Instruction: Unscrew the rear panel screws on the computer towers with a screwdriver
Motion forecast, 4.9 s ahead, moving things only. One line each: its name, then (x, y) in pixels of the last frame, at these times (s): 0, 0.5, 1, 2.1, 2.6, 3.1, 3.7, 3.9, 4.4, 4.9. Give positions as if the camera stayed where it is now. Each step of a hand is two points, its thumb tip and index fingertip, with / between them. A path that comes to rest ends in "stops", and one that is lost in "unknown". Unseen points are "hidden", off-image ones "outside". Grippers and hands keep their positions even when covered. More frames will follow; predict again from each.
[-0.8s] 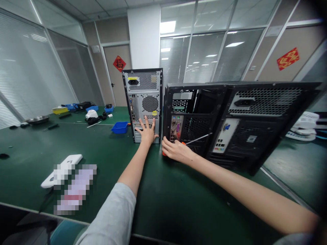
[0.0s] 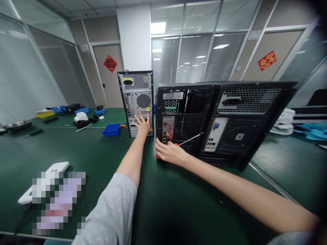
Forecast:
orange and black screwdriver: (178, 145) (179, 145) (180, 145) (180, 147) (181, 146) (183, 147) (188, 149) (191, 150) (181, 159) (188, 156)
left hand: (152, 130)/(147, 114) (152, 128)/(147, 112) (145, 126)/(142, 113) unknown
right hand: (160, 151)/(159, 149) (161, 151)/(160, 149) (161, 150)/(159, 149) (162, 152)/(160, 151) (162, 152)/(159, 151) (162, 152)/(161, 151) (165, 155)/(164, 153) (168, 156)/(165, 153) (180, 155)/(176, 152) (189, 154)/(182, 148)

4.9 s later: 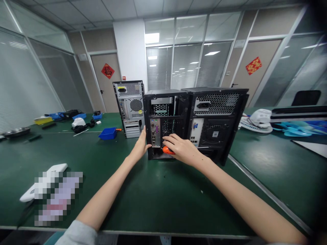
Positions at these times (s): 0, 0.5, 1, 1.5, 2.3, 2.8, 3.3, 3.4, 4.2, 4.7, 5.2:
orange and black screwdriver: (169, 150) (174, 152) (193, 160) (193, 168) (168, 131) (162, 127) (161, 130) (162, 129) (182, 116) (169, 120) (169, 121)
left hand: (151, 144)/(146, 126) (149, 145)/(144, 126) (151, 144)/(141, 123) (149, 141)/(142, 121) (151, 138)/(145, 120) (151, 127)/(148, 123) (146, 124)/(145, 121) (144, 124)/(143, 121) (139, 123)/(136, 121) stops
right hand: (171, 149)/(165, 144) (173, 150)/(167, 144) (188, 159)/(187, 159) (184, 170)/(184, 163) (159, 135)/(162, 133) (151, 123)/(155, 122) (153, 121)/(155, 121) (157, 118)/(160, 119) (177, 121)/(188, 109) (168, 126)/(172, 117) (169, 126)/(172, 118)

